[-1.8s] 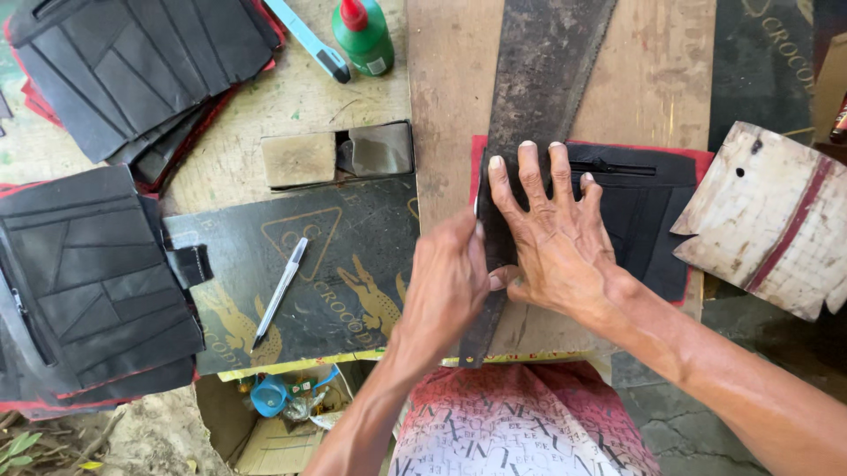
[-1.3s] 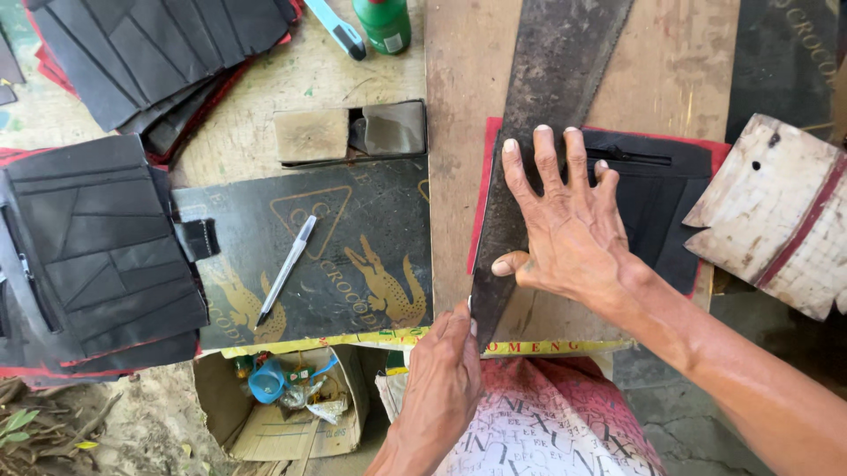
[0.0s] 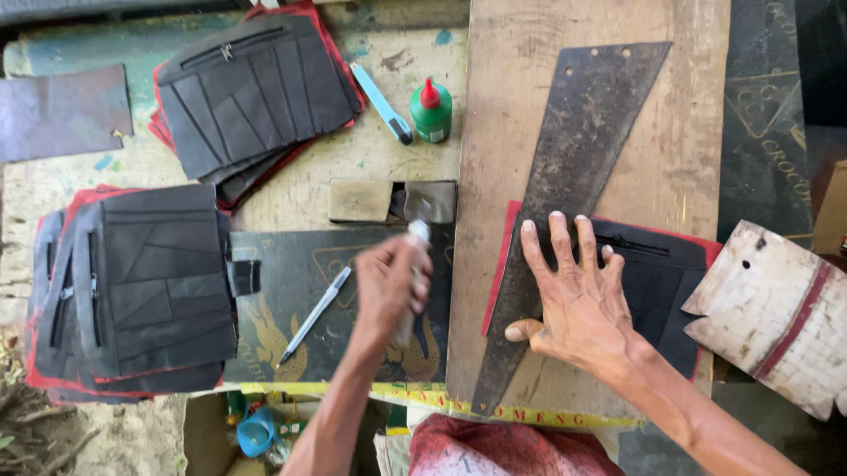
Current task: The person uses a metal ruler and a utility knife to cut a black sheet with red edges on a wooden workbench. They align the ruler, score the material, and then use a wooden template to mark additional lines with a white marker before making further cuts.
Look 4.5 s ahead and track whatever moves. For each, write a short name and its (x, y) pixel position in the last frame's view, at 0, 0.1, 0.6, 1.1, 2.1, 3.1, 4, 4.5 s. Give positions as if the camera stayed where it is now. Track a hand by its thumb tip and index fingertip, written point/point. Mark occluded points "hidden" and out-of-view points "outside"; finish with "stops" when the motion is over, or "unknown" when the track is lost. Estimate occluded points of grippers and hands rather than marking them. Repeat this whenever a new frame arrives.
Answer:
silver utility knife: (413, 271) (413, 267) (424, 242) (411, 235) (399, 225) (504, 240) stops
left hand: (420, 241)/(431, 267) (410, 232)/(423, 253) (430, 249)/(429, 232) (413, 241)/(410, 223) (407, 244)/(407, 215) (506, 243)/(512, 228) (510, 235)/(510, 240) (508, 239)/(507, 247)

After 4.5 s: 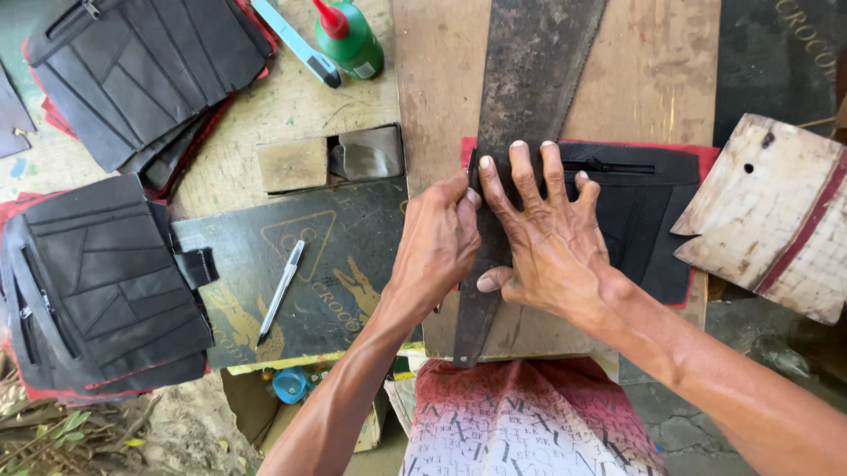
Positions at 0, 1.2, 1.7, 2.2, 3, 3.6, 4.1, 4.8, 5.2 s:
rusty saw blade used as ruler: (524, 112) (526, 132) (523, 121) (468, 103) (538, 111) (534, 120) (535, 117) (530, 113) (525, 115)
silver utility knife: (470, 192) (455, 337) (459, 332) (304, 311) (444, 360) stops
black zippered panel with red edges: (602, 221) (602, 221) (602, 221) (551, 225) (552, 230) (545, 236) (543, 237) (536, 245) (536, 245)
left hand: (467, 192)/(469, 201) (453, 344)/(465, 324) (486, 355)/(453, 331) (343, 295)/(340, 277) (474, 353)/(475, 354) (476, 352)/(466, 364) (477, 353)/(467, 364) (474, 349)/(465, 362) (473, 348)/(465, 360)
right hand: (486, 290)/(483, 164) (483, 292)/(488, 168) (503, 295)/(521, 190) (509, 289)/(519, 212) (529, 276)/(563, 214) (525, 199)/(535, 153) (513, 206)/(525, 153) (504, 214)/(518, 152) (503, 212)/(518, 150)

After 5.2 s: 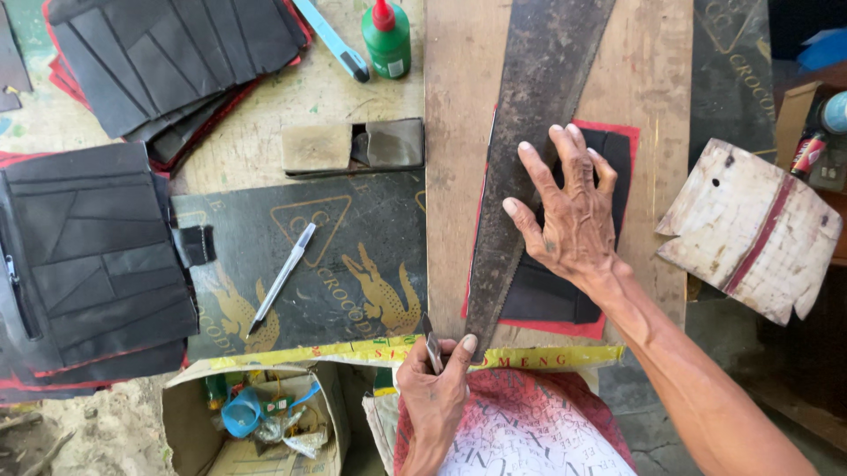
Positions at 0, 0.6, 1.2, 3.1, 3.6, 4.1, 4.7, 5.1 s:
rusty saw blade used as ruler: (532, 119) (530, 118) (533, 113) (542, 110) (538, 110) (537, 120) (525, 137) (524, 132)

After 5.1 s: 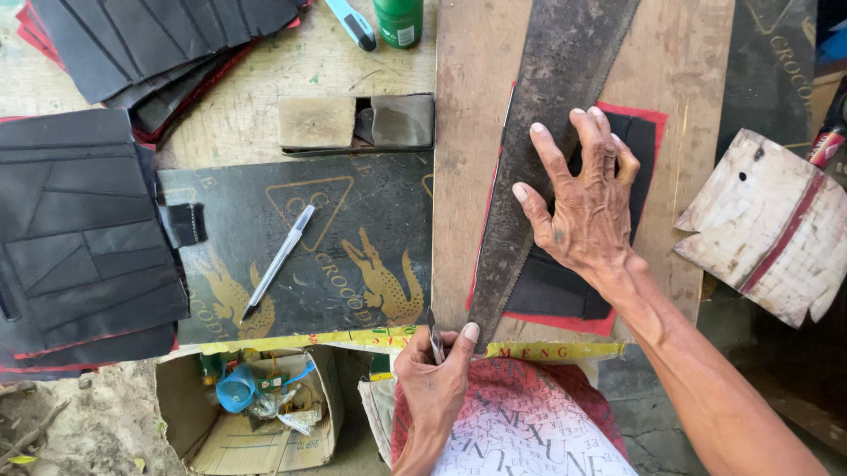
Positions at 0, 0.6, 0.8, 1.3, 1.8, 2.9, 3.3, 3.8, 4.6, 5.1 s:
rusty saw blade used as ruler: (549, 106) (567, 90) (571, 83) (565, 76) (563, 73) (551, 95) (555, 94) (553, 105) (566, 90) (563, 84)
silver utility knife: (435, 345) (423, 245) (495, 144) (509, 110) (512, 105) (492, 205) (490, 227) (474, 303) (514, 121) (507, 124)
left hand: (469, 328)/(461, 348) (436, 243)/(448, 235) (506, 150)/(514, 145) (514, 103)/(517, 96) (515, 104)/(512, 113) (490, 214)/(495, 215) (487, 239)/(489, 246) (474, 320)/(481, 299) (516, 118)/(521, 112) (516, 111)/(514, 126)
right hand: (518, 188)/(538, 130) (515, 241)/(535, 115) (517, 239)/(538, 112) (507, 231)/(536, 111) (510, 231)/(532, 107) (508, 243)/(523, 129) (500, 268)/(528, 128) (498, 266)/(530, 127) (509, 257)/(536, 121) (509, 253)/(532, 118)

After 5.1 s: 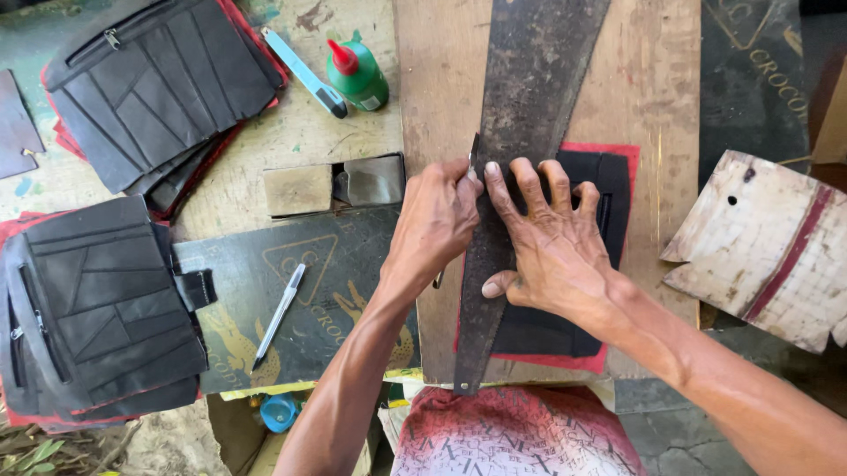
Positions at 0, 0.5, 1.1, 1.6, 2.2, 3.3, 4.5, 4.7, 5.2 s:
rusty saw blade used as ruler: (523, 135) (523, 138) (517, 153) (517, 159) (522, 149) (520, 151) (525, 155) (528, 155) (446, 175)
silver utility knife: (467, 182) (466, 254) (463, 269) (457, 349) (453, 357) (462, 251) (461, 354) (456, 376) (339, 339)
left hand: (472, 172)/(476, 183) (461, 260)/(472, 257) (462, 281)/(467, 281) (456, 363)/(463, 348) (453, 363)/(459, 340) (466, 257)/(471, 233) (458, 370)/(468, 355) (471, 381)/(460, 356) (374, 342)/(352, 313)
right hand: (490, 298)/(495, 171) (493, 289)/(497, 167) (489, 302)/(494, 175) (486, 305)/(492, 177) (487, 306)/(493, 176) (486, 304)/(490, 176) (488, 306)/(497, 176) (493, 301)/(503, 176) (538, 249)/(558, 181)

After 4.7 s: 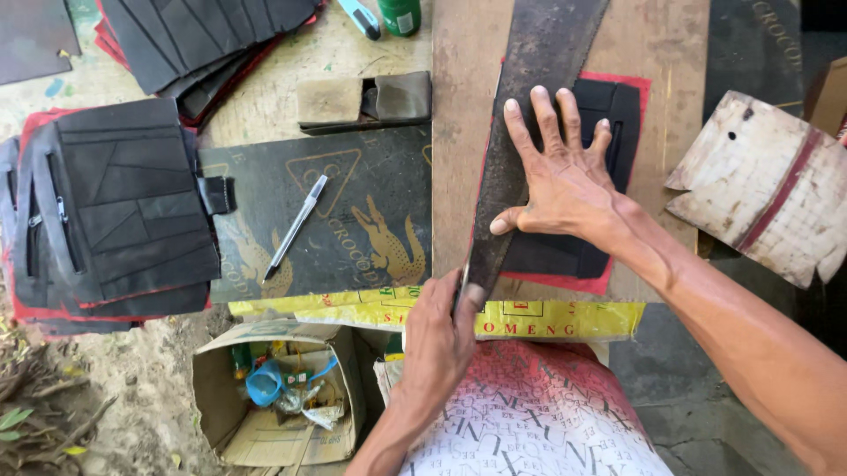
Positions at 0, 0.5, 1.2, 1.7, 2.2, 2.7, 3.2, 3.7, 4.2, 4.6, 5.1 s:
rusty saw blade used as ruler: (539, 82) (466, 78) (460, 55) (473, 47) (541, 61) (544, 52) (532, 67) (522, 71) (522, 73) (523, 73) (514, 74)
silver utility knife: (459, 291) (349, 243) (319, 221) (325, 226) (439, 288) (453, 299) (449, 301) (441, 305) (438, 310) (436, 301) (431, 305)
black zippered panel with red edges: (561, 178) (557, 170) (526, 195) (554, 224) (555, 202) stops
left hand: (473, 294)/(464, 273) (384, 247)/(363, 221) (351, 214)/(347, 208) (354, 214)/(353, 208) (461, 281)/(460, 287) (474, 289)/(468, 296) (471, 292)/(463, 297) (465, 292)/(457, 298) (464, 298)/(455, 307) (465, 292)/(456, 302) (461, 293)/(451, 310)
right hand: (496, 231)/(514, 105) (546, 161)/(568, 94) (555, 191)/(566, 129) (558, 241)/(584, 179) (545, 193)/(572, 139) (543, 140)/(561, 91) (508, 161)/(528, 108) (507, 151)/(527, 98) (505, 158)/(523, 110) (503, 160)/(520, 115) (480, 181)/(496, 122)

